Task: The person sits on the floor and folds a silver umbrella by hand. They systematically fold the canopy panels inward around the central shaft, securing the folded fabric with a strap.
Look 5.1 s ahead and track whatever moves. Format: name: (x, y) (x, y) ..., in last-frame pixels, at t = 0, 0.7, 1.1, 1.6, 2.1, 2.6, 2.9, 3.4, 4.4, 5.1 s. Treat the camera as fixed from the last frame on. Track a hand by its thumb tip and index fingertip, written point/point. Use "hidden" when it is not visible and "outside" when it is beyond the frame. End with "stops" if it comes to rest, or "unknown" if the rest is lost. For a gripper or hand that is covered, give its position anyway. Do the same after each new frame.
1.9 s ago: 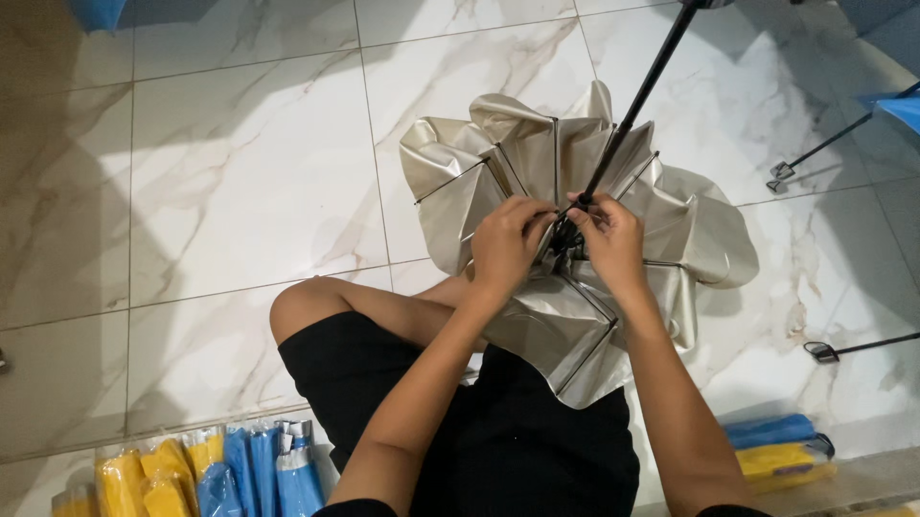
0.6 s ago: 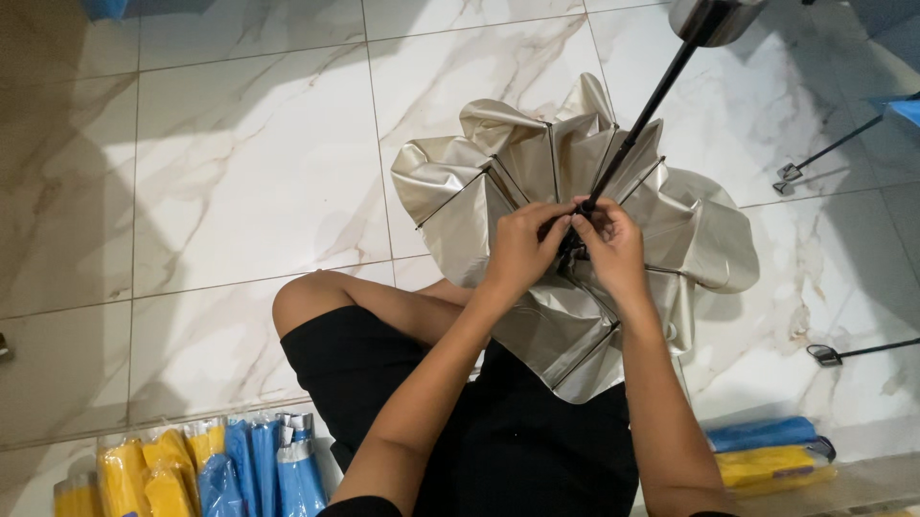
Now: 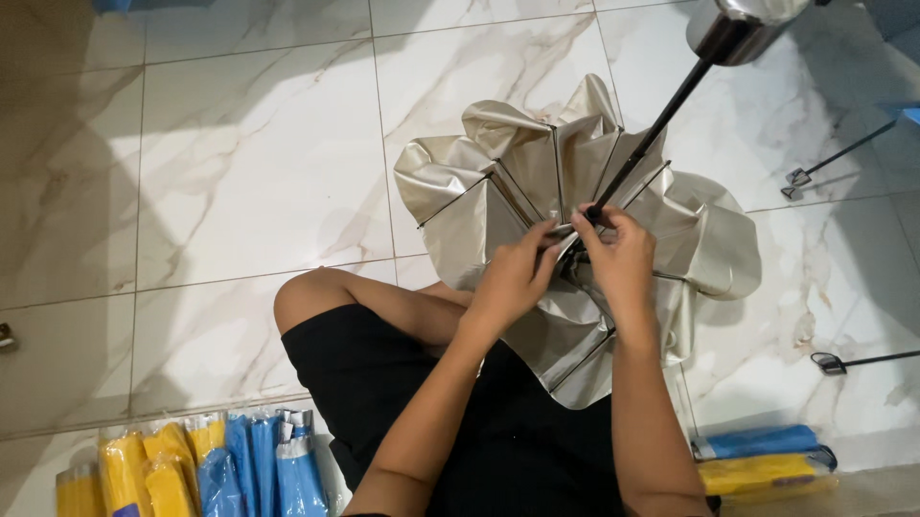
left hand: (554, 247)/(557, 221) (461, 263)/(464, 260) (440, 233)/(442, 230) (488, 212)/(487, 194) (520, 226)/(530, 194) (531, 253)/(562, 219) (534, 256)/(577, 226) (538, 252)/(547, 217) (469, 283)/(470, 276) (320, 289)/(272, 299)
right hand: (573, 212)/(580, 209) (586, 218)/(590, 216) (585, 226)/(589, 219) (583, 227)/(584, 224) (576, 227)/(581, 225) (569, 231)/(575, 226) (577, 227)/(585, 216) (589, 227)/(595, 218) (596, 230)/(603, 225) (595, 228)/(600, 224)

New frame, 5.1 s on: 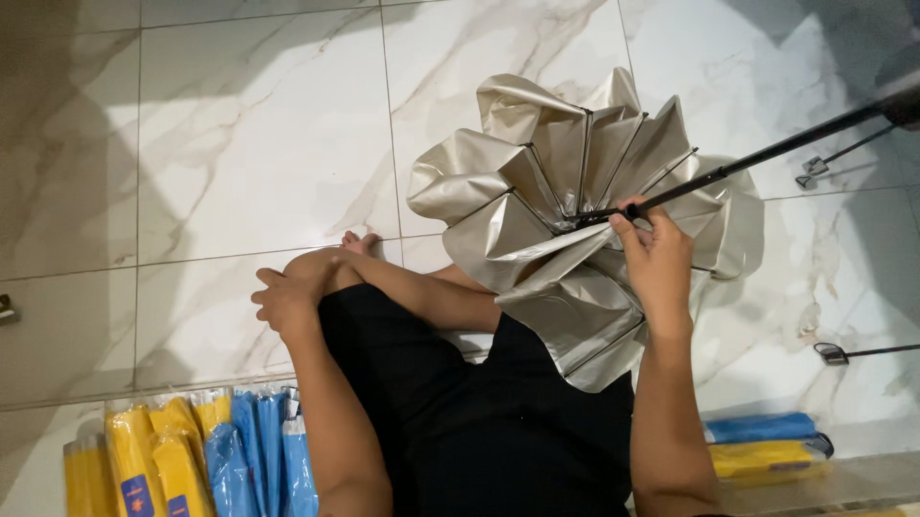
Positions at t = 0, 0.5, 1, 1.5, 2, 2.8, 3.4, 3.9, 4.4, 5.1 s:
silver folding umbrella: (595, 221) (594, 219) (601, 216) (612, 222) stops
left hand: (329, 268)/(281, 277) (506, 195)/(503, 185) (572, 235)/(579, 206) (558, 244)/(603, 208) (538, 260)/(548, 224) (537, 268)/(540, 264) (528, 261)/(532, 259) (530, 268)/(530, 264) (537, 270)/(537, 266) (527, 240)/(538, 226)
right hand: (617, 214)/(623, 210) (607, 209)/(612, 205) (587, 210)/(594, 202) (597, 212)/(608, 199) (616, 203)/(620, 202) (625, 203)/(630, 201) (617, 203)/(623, 203) (615, 204)/(622, 204) (615, 202)/(619, 202) (620, 215)/(621, 216)

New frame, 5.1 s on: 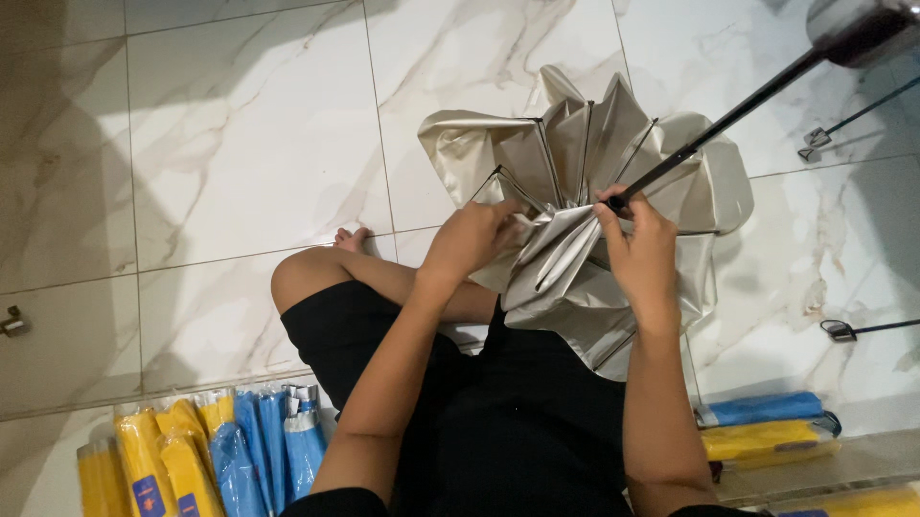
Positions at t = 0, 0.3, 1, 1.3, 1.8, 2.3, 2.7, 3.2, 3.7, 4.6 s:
left hand: (510, 230)/(521, 215) (458, 208)/(469, 205) (512, 240)/(503, 219) (501, 238)/(493, 239) (490, 252)/(495, 243) (507, 257)/(504, 249) (474, 221)/(473, 217) (494, 186)/(486, 167) (524, 203)/(533, 172) (567, 226)/(589, 198)

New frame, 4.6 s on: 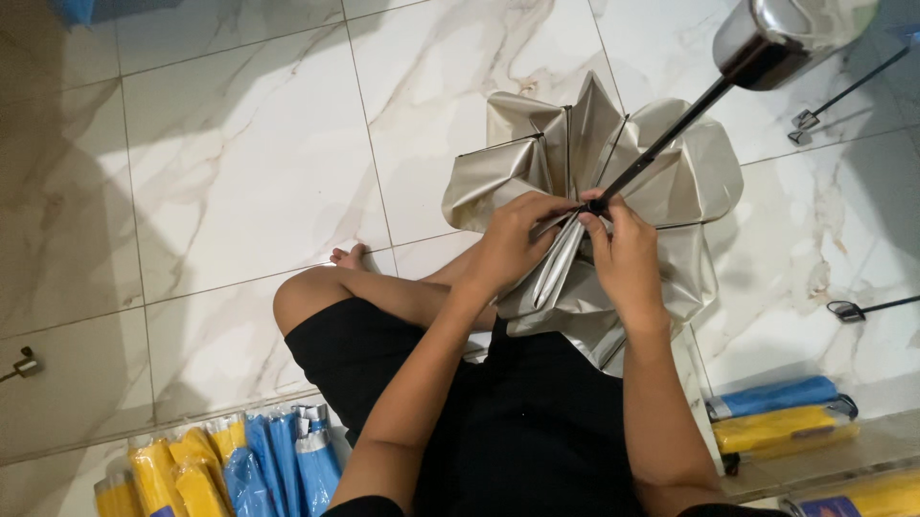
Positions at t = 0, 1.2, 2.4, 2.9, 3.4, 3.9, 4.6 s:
silver folding umbrella: (592, 213) (584, 208) (587, 204) (580, 207) (582, 206) (588, 203) (574, 203)
left hand: (557, 229)/(575, 201) (509, 264)/(531, 234) (544, 307)/(547, 274) (528, 292)/(530, 291) (497, 291)/(502, 283) (496, 300)/(497, 294) (523, 267)/(521, 261)
right hand: (583, 208)/(584, 195) (585, 197)/(588, 191) (599, 193)/(600, 189) (599, 189)/(600, 183) (603, 183)/(606, 175) (617, 179)/(618, 168) (594, 182)/(595, 173)

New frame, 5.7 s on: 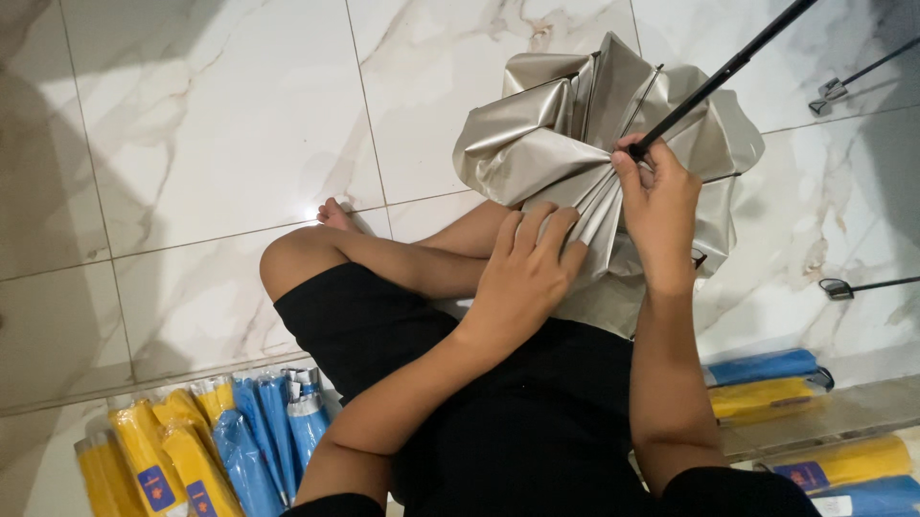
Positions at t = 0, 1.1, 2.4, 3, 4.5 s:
silver folding umbrella: (609, 169) (611, 168) (626, 170) stops
left hand: (571, 257)/(569, 253) (548, 240)/(549, 240) (565, 194)/(578, 188) (596, 183)/(610, 174) (630, 195)/(637, 177)
right hand: (621, 150)/(622, 142) (622, 151)/(623, 148) (631, 200)/(652, 168) (630, 197)/(664, 171) (632, 201)/(658, 181)

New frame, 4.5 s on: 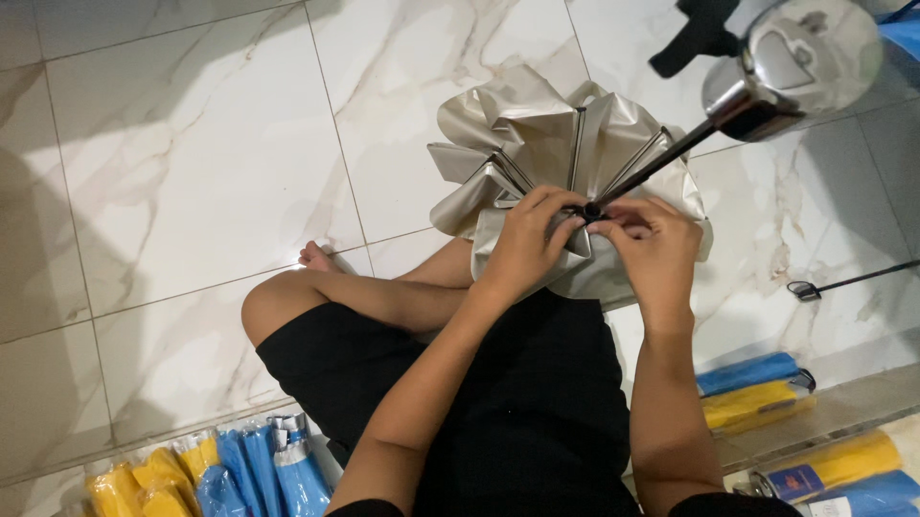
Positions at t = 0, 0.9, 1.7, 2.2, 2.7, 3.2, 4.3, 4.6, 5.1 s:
left hand: (582, 219)/(586, 202) (579, 239)/(588, 196) (500, 261)/(512, 241) (487, 258)/(504, 233) (529, 255)/(527, 265) (532, 289)/(530, 289) (501, 282)/(509, 274) (510, 273)/(510, 268) (524, 282)/(522, 276)
right hand: (586, 224)/(606, 204) (587, 211)/(603, 189) (597, 196)/(610, 190) (579, 203)/(595, 192) (588, 197)/(602, 191) (575, 197)/(591, 190) (572, 196)/(585, 186) (578, 195)/(590, 183) (588, 192)/(600, 179)

